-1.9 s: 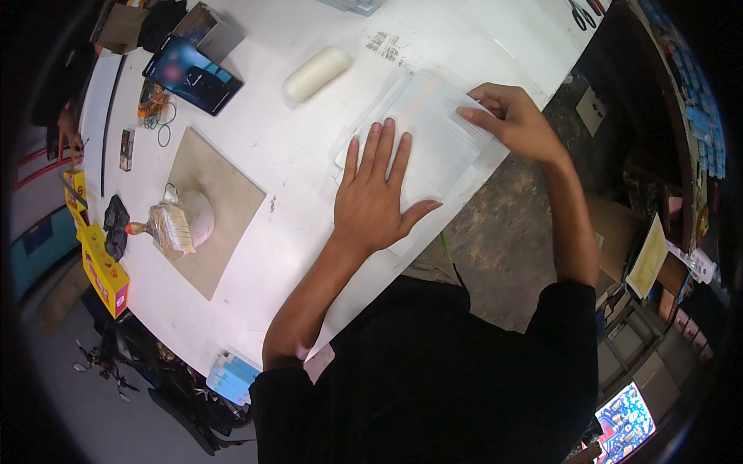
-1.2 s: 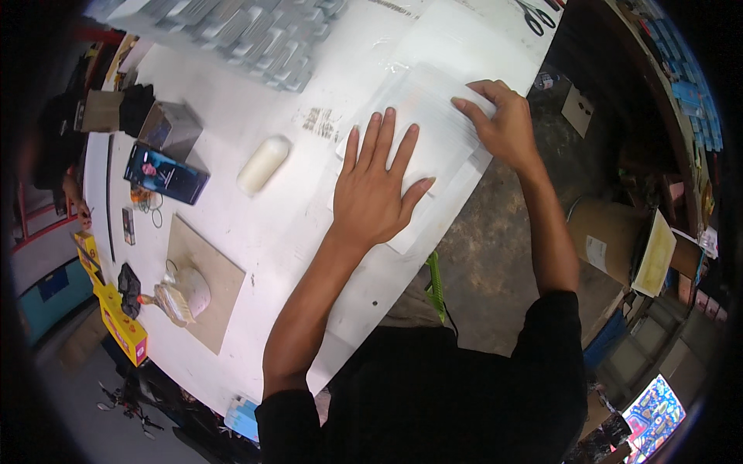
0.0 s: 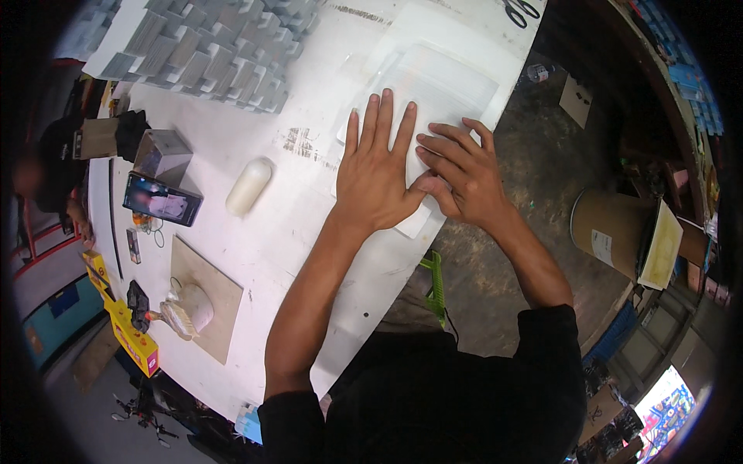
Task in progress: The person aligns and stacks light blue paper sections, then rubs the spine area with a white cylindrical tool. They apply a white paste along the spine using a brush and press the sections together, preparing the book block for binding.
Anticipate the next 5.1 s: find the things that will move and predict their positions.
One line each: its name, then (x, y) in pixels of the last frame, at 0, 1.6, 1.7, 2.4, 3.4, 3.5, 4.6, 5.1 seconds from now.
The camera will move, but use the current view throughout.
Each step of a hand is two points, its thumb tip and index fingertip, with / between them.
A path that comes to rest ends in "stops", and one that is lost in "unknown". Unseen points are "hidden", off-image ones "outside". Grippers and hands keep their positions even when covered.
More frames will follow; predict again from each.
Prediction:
white cylindrical tool: (248, 187) (248, 187) (248, 187) (248, 187) (248, 187) (248, 187) (248, 187) (301, 173)
left hand: (427, 169)/(409, 106) (459, 155)/(422, 93) (459, 155)/(422, 93) (456, 158)/(418, 99) unknown
right hand: (416, 186)/(424, 158) (456, 89)/(469, 83) (456, 88)/(470, 81) (453, 83)/(465, 83) (470, 88)/(465, 76) (470, 82)/(468, 67) (304, 170)/(292, 152) (307, 176)/(304, 143)

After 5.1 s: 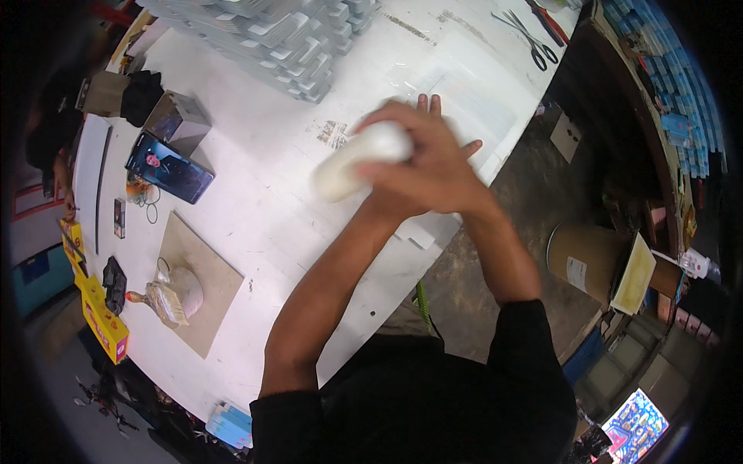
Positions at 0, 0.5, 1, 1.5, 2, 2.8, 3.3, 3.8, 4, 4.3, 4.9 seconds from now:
white cylindrical tool: (362, 160) (478, 104) (448, 136) hidden hidden hidden (443, 171) (498, 180) (444, 185) (448, 186) (466, 197)
left hand: (464, 173)/(479, 141) (464, 166)/(472, 138) (457, 174)/(452, 144) (451, 173)/(453, 139) (446, 176)/(447, 141) (446, 187)/(435, 154) (438, 188)/(436, 149) (450, 196)/(426, 123) (443, 204)/(413, 117) (433, 207)/(416, 128) (435, 229)/(430, 164)
right hand: (361, 165)/(360, 133) (467, 93)/(469, 103) (439, 133)/(446, 133) (434, 137)/(440, 142) (418, 158)/(430, 157) (424, 151)/(434, 159) (416, 169)/(422, 169) (510, 162)/(495, 182) (439, 165)/(435, 191) (425, 168)/(423, 189) (489, 172)/(487, 169)

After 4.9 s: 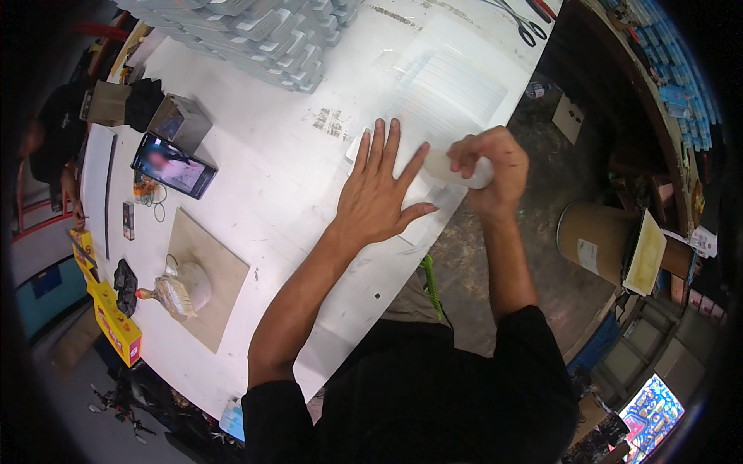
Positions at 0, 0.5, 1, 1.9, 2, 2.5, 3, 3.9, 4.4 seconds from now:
stack of white die-cut paper sheets: (427, 148) (426, 143) (422, 150) (422, 150) (421, 148) (423, 151) (419, 158) stops
white cylindrical tool: (457, 168) hidden hidden (415, 153) (398, 175) (402, 175) (409, 159) (421, 129) (402, 164)
left hand: (435, 207)/(425, 144) (429, 206)/(425, 165) (426, 206)/(432, 164) (418, 220)/(416, 169) (413, 222)/(411, 174) (408, 224)/(411, 182) (409, 234)/(408, 187) (404, 246)/(404, 194) (398, 247)/(395, 193)
right hand: (479, 142)/(477, 140) (376, 177)/(389, 177) (387, 162)/(401, 160) (380, 196)/(377, 176) (368, 220)/(359, 193) (368, 165)/(375, 157) (373, 185)/(381, 177) (371, 172)/(394, 169) (349, 205)/(369, 207)

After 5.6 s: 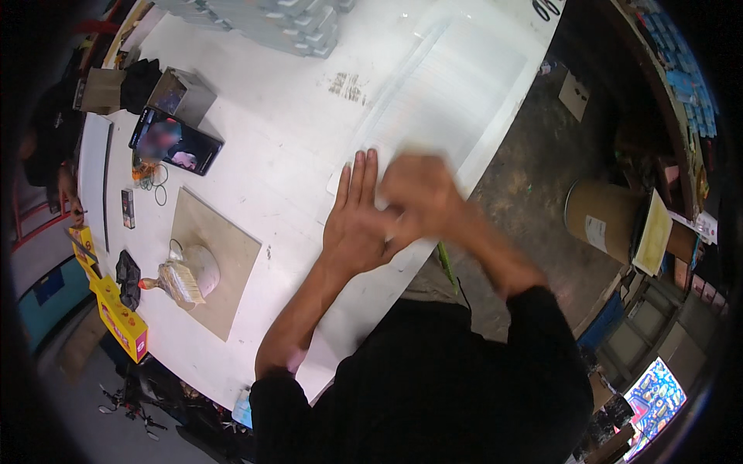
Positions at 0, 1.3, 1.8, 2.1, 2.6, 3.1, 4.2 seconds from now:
stack of white die-cut paper sheets: (430, 133) (425, 145) (412, 155) (408, 166) (408, 157) (404, 172) (399, 174)
white cylindrical tool: (420, 154) (407, 174) (389, 197) (370, 216) (399, 184) (367, 232) (358, 252)
left hand: (406, 231)/(395, 177) (395, 244)/(396, 194) (411, 245)/(400, 192) (402, 248)/(386, 199) (376, 236)/(348, 194) (378, 235)/(349, 195) (369, 251)/(337, 210)
right hand: (376, 209)/(379, 199) (356, 227)/(376, 220) (366, 198)/(390, 200) (345, 217)/(373, 217) (341, 226)/(370, 228) (336, 278)/(356, 276) (326, 307)/(348, 301)

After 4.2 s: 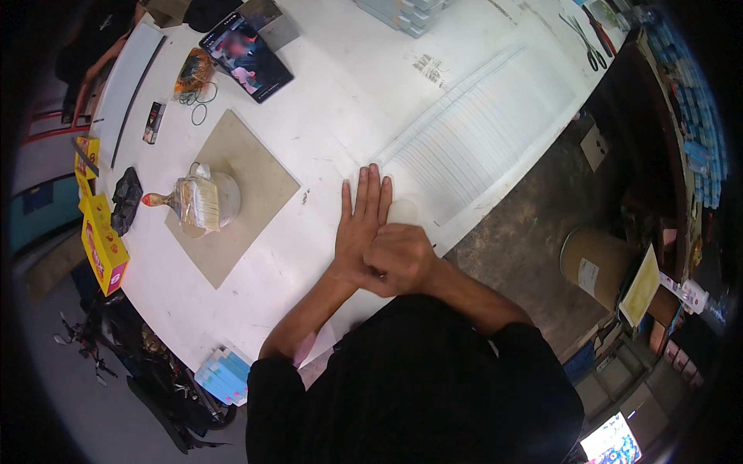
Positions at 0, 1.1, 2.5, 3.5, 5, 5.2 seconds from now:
stack of white die-cut paper sheets: (453, 157) (449, 158) (477, 149) (457, 155) (474, 163) (476, 164)
white cylindrical tool: (402, 216) hidden (483, 241) (542, 141) (487, 244) (488, 243)
left hand: (397, 227)/(382, 177) (401, 237)/(370, 183) (479, 185)/(475, 117) unknown
right hand: (353, 267)/(379, 263) (402, 251)/(417, 234) (401, 262)/(412, 225) (508, 119)/(523, 123) (415, 262)/(414, 221) (413, 259)/(413, 220)

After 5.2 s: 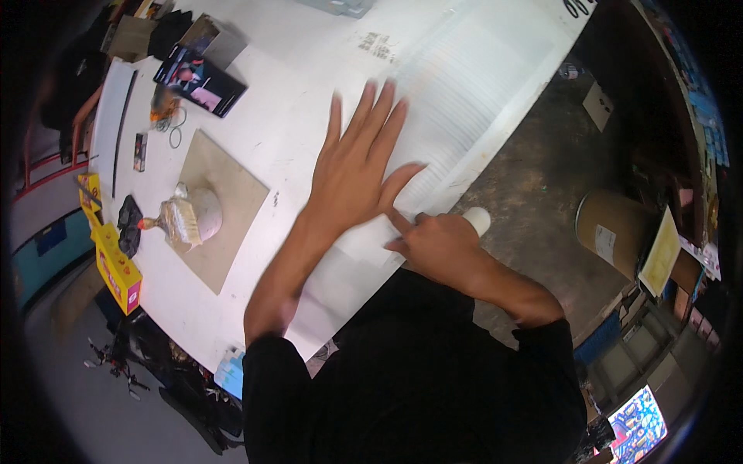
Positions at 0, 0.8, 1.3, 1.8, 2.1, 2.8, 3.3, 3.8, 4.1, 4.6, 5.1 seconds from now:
stack of white die-cut paper sheets: (435, 139) (426, 133) (424, 135) (426, 135) (424, 135) (424, 138) (414, 134) (422, 146) stops
white cylindrical tool: (474, 223) (485, 217) (486, 215) (487, 214) (488, 213) (518, 221) (443, 193) (282, 74) (253, 90) (253, 90) hidden
paste brush with red-tipped handle: (172, 223) (172, 223) (172, 223) (172, 223) (172, 223) (172, 223) (172, 223) (172, 223) (172, 223) (182, 207) (123, 252)
left hand: (413, 176)/(400, 109) (389, 213)/(368, 165) (388, 213)/(374, 167) unknown
right hand: (392, 248)/(390, 208) (409, 230)/(408, 185) (409, 230)/(407, 186) (410, 232)/(410, 186) (411, 233)/(411, 187) (564, 212)/(541, 120) (451, 142)/(423, 137) (312, 74)/(292, 52) (281, 72)/(267, 45) (173, 212)/(174, 185) (129, 241)/(133, 216)

